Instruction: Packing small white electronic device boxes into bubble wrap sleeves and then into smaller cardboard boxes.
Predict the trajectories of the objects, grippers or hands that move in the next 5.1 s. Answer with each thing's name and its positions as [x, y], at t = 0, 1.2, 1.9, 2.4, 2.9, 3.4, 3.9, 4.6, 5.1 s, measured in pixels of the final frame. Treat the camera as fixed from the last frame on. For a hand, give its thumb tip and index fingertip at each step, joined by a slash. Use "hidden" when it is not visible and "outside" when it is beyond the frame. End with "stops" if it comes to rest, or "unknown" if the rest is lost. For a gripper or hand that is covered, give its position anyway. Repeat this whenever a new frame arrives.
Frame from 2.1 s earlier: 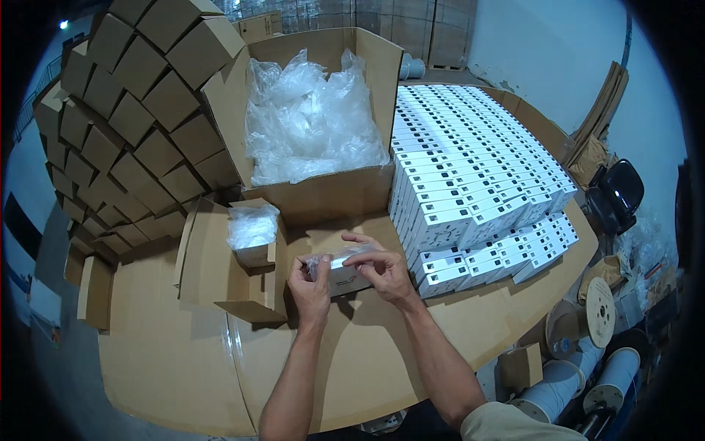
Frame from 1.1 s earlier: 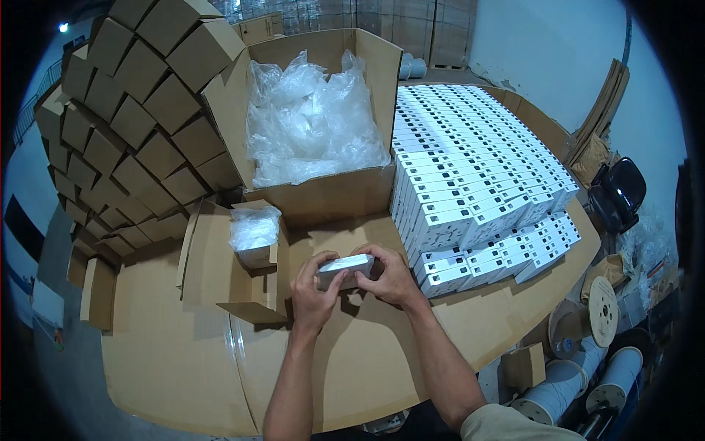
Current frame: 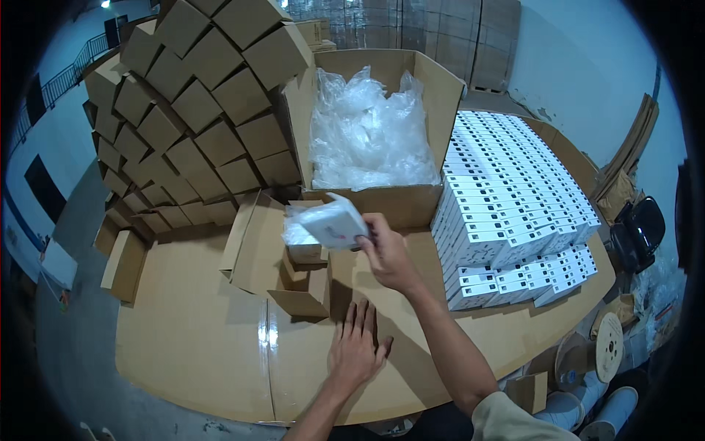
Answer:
white device box in bubble wrap sleeve: [334, 224] [304, 246] [317, 253] stops
small white device box: [474, 297] [474, 297] [474, 297] [474, 297] [465, 310] [436, 310] [387, 255] [386, 244] [385, 248]
left hand: [389, 339]/[367, 307] [387, 353]/[362, 321] [394, 325]/[377, 290] [389, 294]/[376, 263] [387, 295]/[376, 263] [392, 291]/[391, 287] [364, 255]/[371, 251] [367, 256]/[360, 240] [364, 262]/[360, 245]
right hand: [360, 236]/[363, 223] [319, 249]/[309, 236] [363, 294]/[366, 262] [477, 317]/[485, 290] [478, 320]/[478, 304] [445, 323]/[443, 299] [399, 269]/[402, 255] [396, 259]/[406, 252] [398, 260]/[406, 248]

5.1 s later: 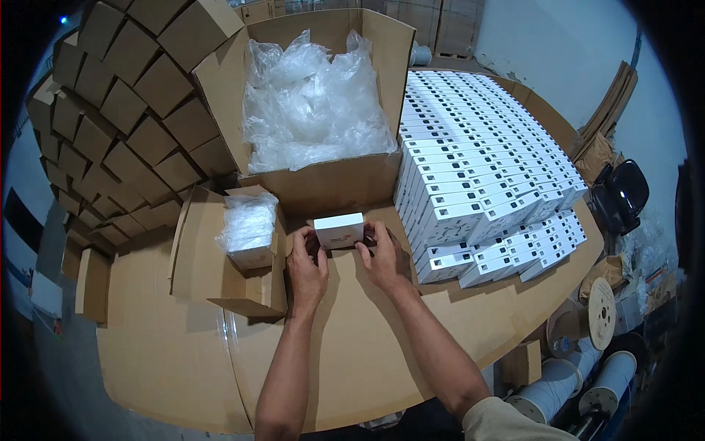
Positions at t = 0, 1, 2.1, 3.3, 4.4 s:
clear bubble wrap sleeve: hidden hidden [294, 112] [349, 255] [344, 274]
left hand: [320, 249]/[313, 230] [287, 152]/[280, 143] [290, 114]/[284, 112] [320, 249]/[316, 251] [306, 267]/[307, 266]
right hand: [359, 242]/[367, 227] [375, 251]/[374, 228] [374, 251]/[372, 228] [381, 255]/[374, 251] [371, 259]/[376, 244]

